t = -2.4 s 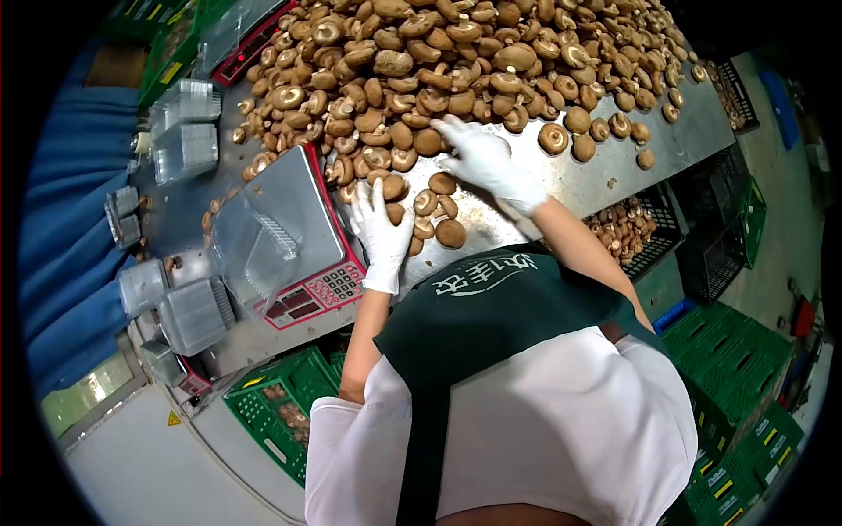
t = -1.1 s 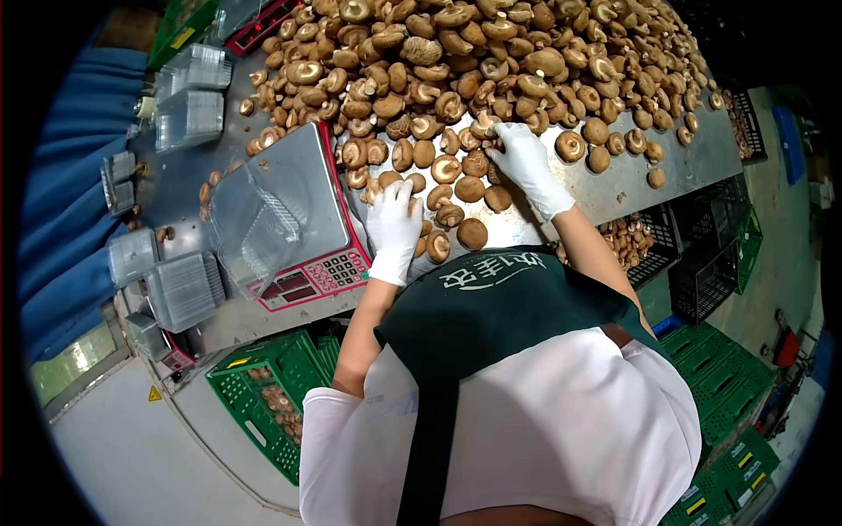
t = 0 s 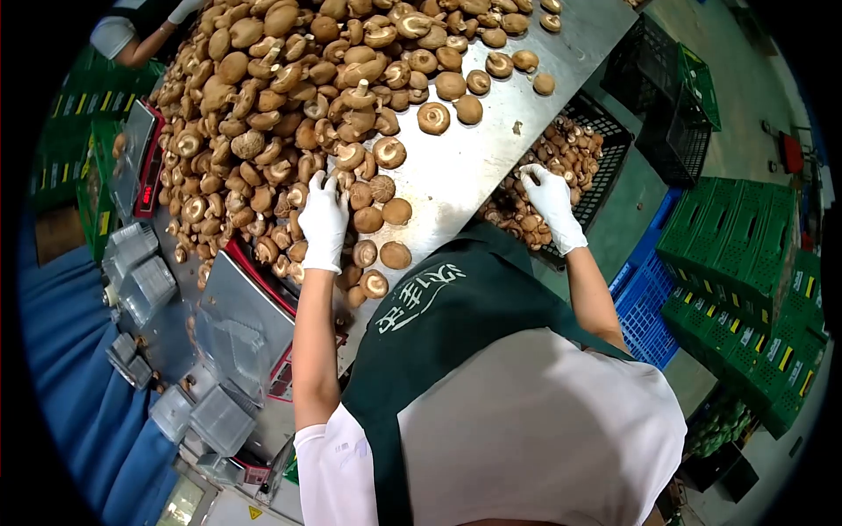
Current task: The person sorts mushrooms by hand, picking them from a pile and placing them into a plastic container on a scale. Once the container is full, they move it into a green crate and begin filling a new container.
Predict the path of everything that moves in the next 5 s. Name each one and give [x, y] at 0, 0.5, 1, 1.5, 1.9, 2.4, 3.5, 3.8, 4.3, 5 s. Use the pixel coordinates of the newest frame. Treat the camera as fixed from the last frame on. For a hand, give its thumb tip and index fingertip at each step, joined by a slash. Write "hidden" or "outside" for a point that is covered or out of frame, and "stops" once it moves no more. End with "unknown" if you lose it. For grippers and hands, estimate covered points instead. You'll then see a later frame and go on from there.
golden brown mushroom: hidden [332, 188] [372, 224] [344, 211] [341, 229] [367, 231] [397, 239] [400, 234] [353, 261] hidden
brown mushroom: hidden hidden hidden hidden hidden hidden [468, 209] [455, 181] hidden hidden
left hand: [343, 195]/[332, 179] [338, 182]/[334, 174] [354, 212]/[362, 205] [328, 203]/[328, 198] [323, 226]/[328, 218] [347, 234]/[352, 220] [403, 251]/[392, 219] [408, 246]/[393, 216] [357, 256]/[337, 239] [378, 293]/[326, 276]
right hand: [522, 175]/[523, 171] [503, 182]/[503, 179] [489, 211]/[487, 206] [471, 205]/[472, 204] [534, 205]/[528, 208] [437, 208]/[434, 178] [478, 214]/[440, 191] [445, 186]/[445, 164] [513, 191]/[513, 173] [335, 213]/[339, 210]

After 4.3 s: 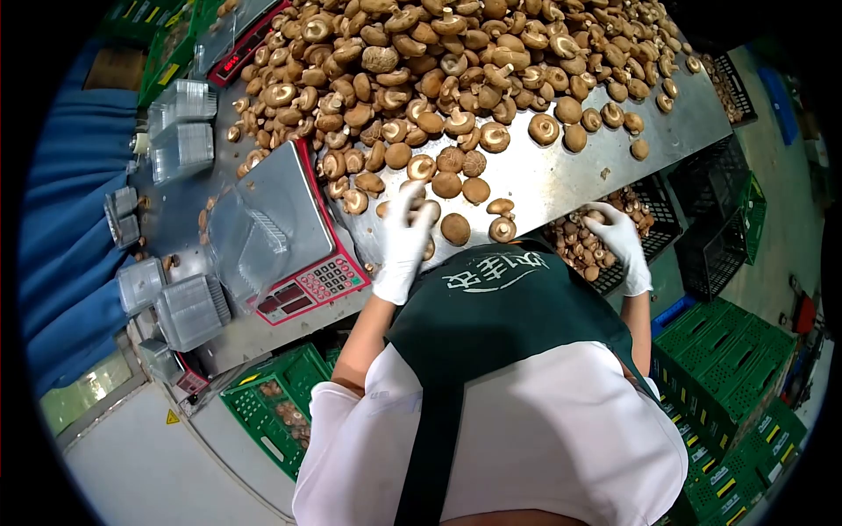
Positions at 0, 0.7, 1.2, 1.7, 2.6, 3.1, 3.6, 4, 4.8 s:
large handful of mushrooms: hidden hidden hidden [432, 214] [435, 203] [403, 198] [234, 255] [249, 253] [247, 259]
left hand: [433, 208]/[421, 185] [424, 255]/[385, 215] [422, 221]/[398, 183] [422, 256]/[385, 208] [446, 235]/[409, 184] [407, 231]/[373, 175] [247, 273]/[210, 244] [247, 251]/[220, 239] [437, 214]/[429, 186]
right hand: [584, 222]/[587, 208] [424, 163]/[427, 163] [482, 157]/[480, 156] [519, 238]/[522, 181] [446, 228]/[438, 164] [411, 228]/[402, 164] [248, 270]/[207, 232] [406, 165]/[412, 141] [487, 153]/[488, 122]

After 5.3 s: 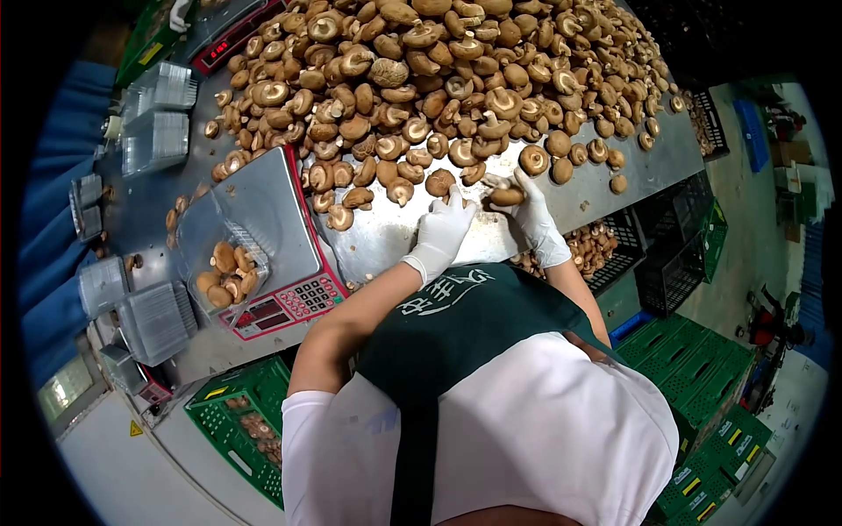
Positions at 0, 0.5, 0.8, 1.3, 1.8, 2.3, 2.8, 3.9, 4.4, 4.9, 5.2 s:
handful of mushrooms: [424, 229] [424, 235] [381, 248] [218, 300] [223, 289] [224, 288] [226, 287] [226, 287] [226, 287] hidden hidden
handful of mushrooms: [504, 195] [434, 186] [449, 202] [299, 261] [208, 274] [232, 302] [321, 181] hidden hidden hidden hidden
left hand: [454, 220]/[462, 209] [425, 251]/[424, 224] [395, 270]/[374, 236] [219, 315]/[184, 304] [210, 310]/[176, 285] [172, 324]/[154, 292] [183, 303]/[170, 291] [168, 311]/[165, 301] [147, 267]/[156, 250] [226, 296]/[205, 274] [231, 298]/[212, 271]
right hand: [518, 171]/[499, 177] [445, 188]/[441, 170] [446, 223]/[437, 178] [289, 260]/[277, 235] [233, 272]/[193, 262] [218, 301]/[204, 272] [316, 195]/[320, 161] [295, 176]/[286, 162] [323, 177]/[317, 151] [366, 198]/[360, 184] [353, 203]/[347, 186]

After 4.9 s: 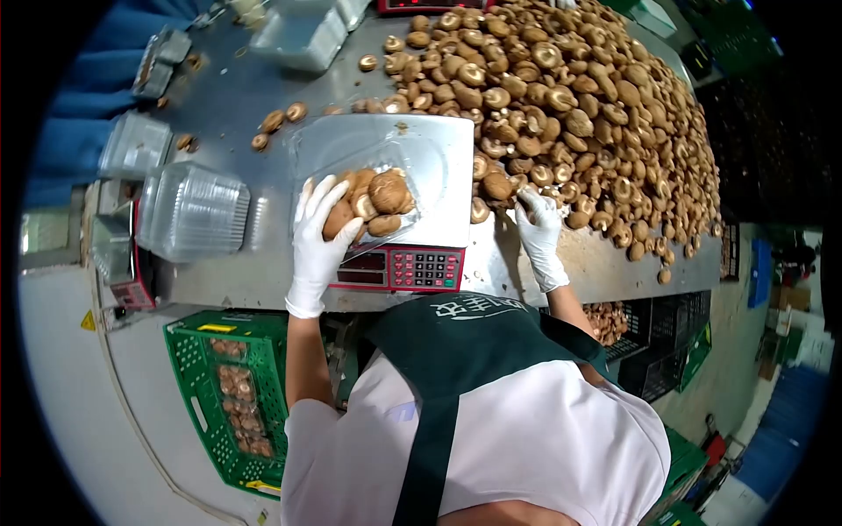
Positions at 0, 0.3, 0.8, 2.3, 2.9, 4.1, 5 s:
clear plastic clamshell container: [355, 188] [366, 184] [380, 182] [371, 186] [376, 179] [408, 218] [290, 347]
left hand: [358, 224]/[347, 187] [361, 229]/[364, 189] [385, 230]/[366, 182] [304, 202]/[288, 183] [306, 143]/[297, 138] [374, 277]/[357, 267] [256, 392]/[253, 355]
right hand: [517, 206]/[521, 193] [508, 205]/[514, 189] [509, 210]/[520, 190] [495, 302]/[499, 275] [604, 418]/[617, 373] [469, 226]/[469, 214] [358, 353]/[334, 337]

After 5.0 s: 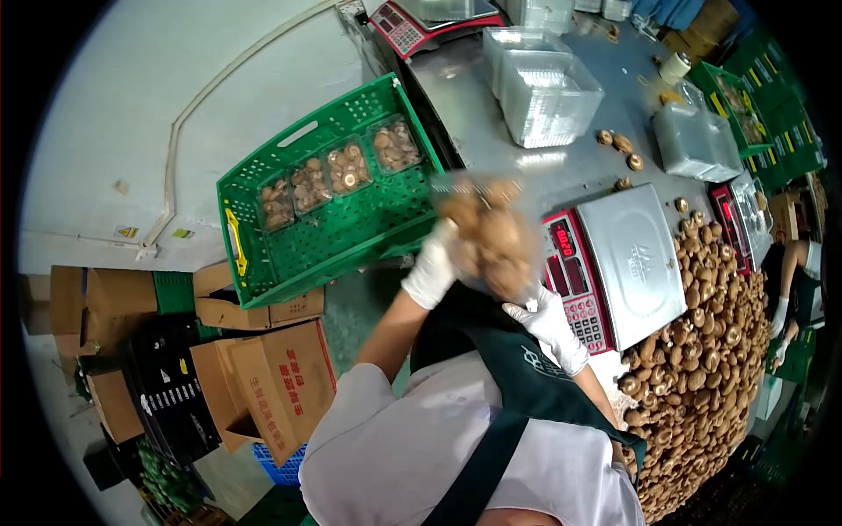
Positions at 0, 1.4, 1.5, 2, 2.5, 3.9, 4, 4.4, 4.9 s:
clear plastic clamshell container: hidden [554, 95] [553, 95] [647, 259] [642, 268] stops
round brown mushroom: hidden hidden hidden hidden hidden [629, 382] [641, 390] [635, 411] [635, 411]
large brown mushroom: hidden hidden hidden hidden hidden [632, 415] [633, 422] [625, 432] [613, 450]
left hand: [444, 216]/[472, 200] [540, 83]/[550, 70] [544, 66]/[548, 53] [609, 274]/[617, 273] [656, 385]/[670, 370] [606, 380]/[629, 363] [620, 385]/[642, 369] [611, 435]/[636, 421] [613, 425]/[640, 408]
right hand: [508, 305]/[511, 277] [583, 375]/[582, 369] [584, 386]/[583, 381] [609, 408]/[610, 405] [650, 406]/[655, 412] [625, 418]/[638, 408] [627, 425]/[640, 415] [626, 440]/[635, 425] [613, 458]/[612, 449]

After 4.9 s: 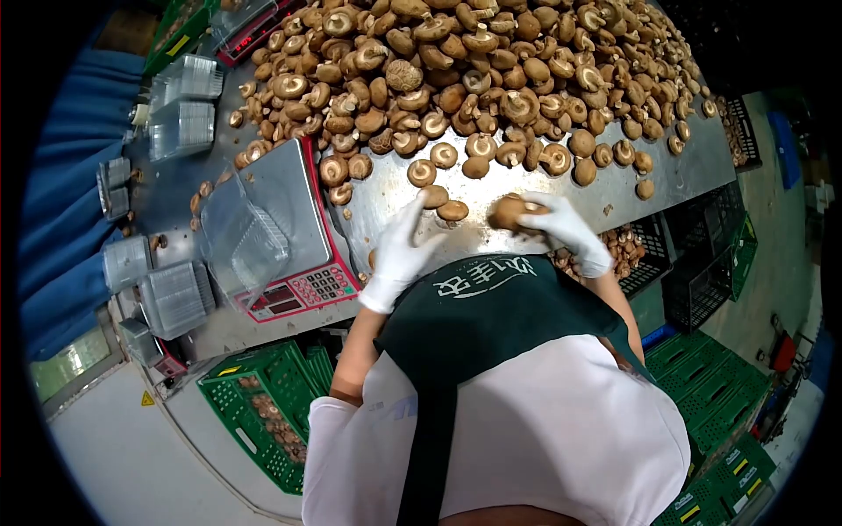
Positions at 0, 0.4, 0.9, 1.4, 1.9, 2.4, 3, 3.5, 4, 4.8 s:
round brown mushroom: [374, 259] [393, 249] hidden hidden hidden hidden hidden hidden hidden hidden
small bunch of mushrooms: hidden [484, 148] [493, 132] [451, 198] [453, 205] [453, 205] hidden hidden hidden hidden
pair of brown mushrooms: hidden hidden hidden hidden hidden [401, 157] [414, 141] [414, 171] [414, 177] [405, 178]
left hand: [446, 237]/[424, 192] [400, 262]/[391, 226] [460, 205]/[449, 159] [432, 227]/[404, 185] [432, 208]/[422, 186] [404, 218]/[394, 202] [444, 164]/[440, 131] [411, 159]/[413, 153] [398, 164]/[408, 153] [390, 167]/[395, 158]
right hand: [519, 219]/[513, 207] [609, 210]/[612, 200] [493, 153]/[503, 112] [466, 231]/[441, 196] [470, 182]/[471, 137] [492, 169]/[487, 151] [474, 163]/[479, 133] [489, 138]/[478, 138] [441, 165]/[455, 137] [449, 162]/[444, 149]

